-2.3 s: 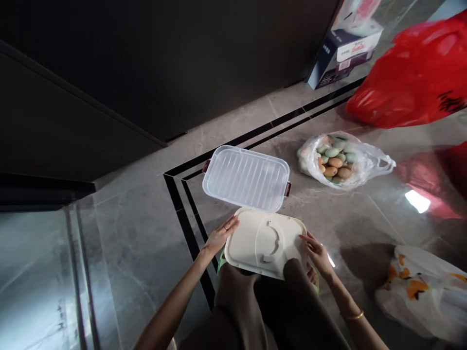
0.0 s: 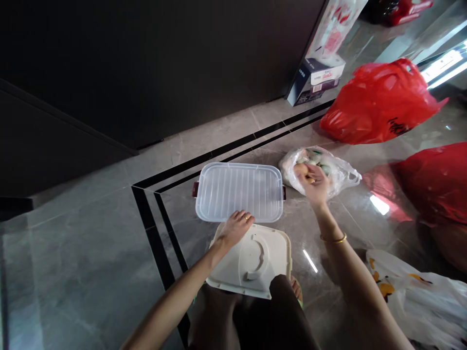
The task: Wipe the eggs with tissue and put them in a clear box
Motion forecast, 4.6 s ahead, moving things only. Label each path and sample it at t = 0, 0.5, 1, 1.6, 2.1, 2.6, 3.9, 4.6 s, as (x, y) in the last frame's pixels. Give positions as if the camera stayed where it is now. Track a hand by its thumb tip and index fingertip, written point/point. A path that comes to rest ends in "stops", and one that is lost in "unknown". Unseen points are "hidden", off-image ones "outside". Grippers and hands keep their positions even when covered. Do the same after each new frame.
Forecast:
cream lid with brown handle: (250, 260) (251, 259) (250, 260) (250, 260) (249, 210) (236, 190) (241, 190) (241, 190)
brown egg: (300, 170) (270, 177) (271, 182) (271, 180) hidden hidden hidden hidden
left hand: (248, 223)/(251, 223) (236, 249)/(244, 246) (204, 251)/(215, 245) (209, 250)/(224, 247) (201, 203)/(194, 193) (199, 180)/(196, 173) (205, 179)/(201, 179) (209, 178)/(204, 164)
right hand: (298, 172)/(303, 166) (270, 181)/(270, 173) (270, 186)/(273, 176) (295, 258)/(293, 251) (301, 219)/(297, 215) (278, 195)/(278, 185) (279, 195)/(283, 186) (280, 196)/(281, 191)

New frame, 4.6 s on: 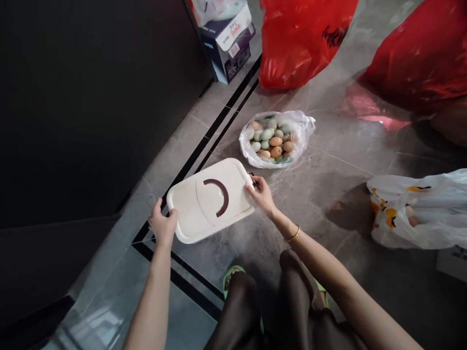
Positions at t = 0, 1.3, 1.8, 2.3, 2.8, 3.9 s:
cream lid with brown handle: (210, 199) (222, 190) (214, 197) stops
left hand: (177, 205)/(166, 196) (194, 169)/(186, 163) (180, 217)/(177, 214) (176, 219)/(176, 216) (174, 219)/(177, 215) (177, 222)/(173, 215)

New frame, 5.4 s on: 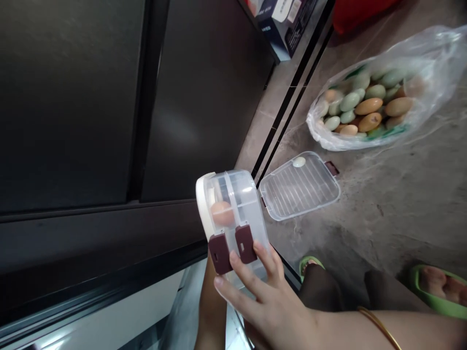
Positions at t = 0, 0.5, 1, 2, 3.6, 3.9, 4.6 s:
cream lid with brown handle: (205, 209) (195, 215) (256, 189) (286, 187) (383, 239) (373, 241) (350, 237)
clear plastic box with brown latches: (237, 224) (234, 219) (294, 175) hidden (276, 195) stops
brown egg: (222, 213) (227, 243) hidden hidden (257, 190) stops
right hand: (237, 309)/(216, 282) (244, 318)/(216, 305) (284, 224)/(284, 196) (330, 175)/(334, 165) (455, 240)/(459, 235) (440, 243)/(446, 238) (406, 223)/(418, 209)

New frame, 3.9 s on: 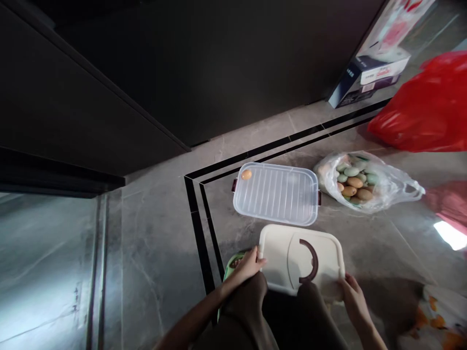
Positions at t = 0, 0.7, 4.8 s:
cream lid with brown handle: (301, 261) (287, 252) hidden
left hand: (264, 261)/(260, 256) (254, 239)/(251, 245) unknown
right hand: (335, 275)/(334, 273) (324, 257)/(330, 251) unknown

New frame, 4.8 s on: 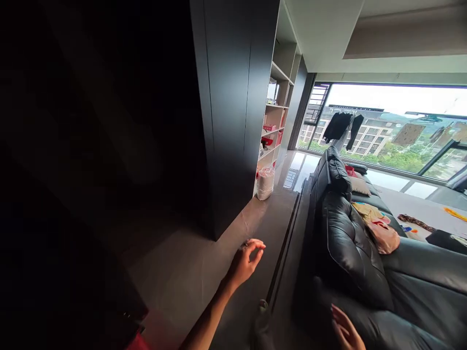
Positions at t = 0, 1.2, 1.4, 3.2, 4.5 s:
dark cabinet door: (257, 112) (259, 102) (259, 104) (268, 152) (268, 152)
left hand: (260, 250)/(264, 248) (247, 143)/(245, 136) (249, 142)/(246, 138) (249, 167)/(245, 165) (251, 169)/(245, 167)
right hand: (330, 294)/(327, 285) (247, 142)/(245, 135) (251, 140)/(249, 133) (260, 160)/(259, 158) (249, 166)/(250, 165)

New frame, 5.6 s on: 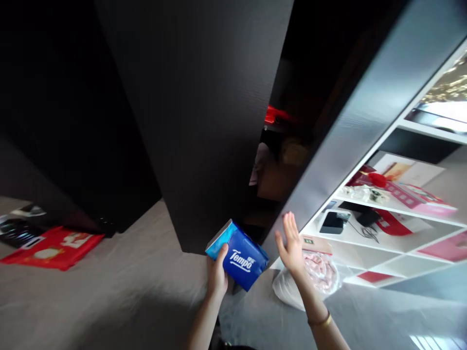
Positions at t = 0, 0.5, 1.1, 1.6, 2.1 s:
dark cabinet door: (358, 131) (285, 177) hidden hidden hidden
blue Tempo tissue pack: (238, 256) (173, 255) outside outside hidden
left hand: (226, 242)/(223, 238) (154, 247)/(154, 251) outside outside unknown
right hand: (277, 233)/(283, 215) (245, 184)/(256, 171) outside outside unknown

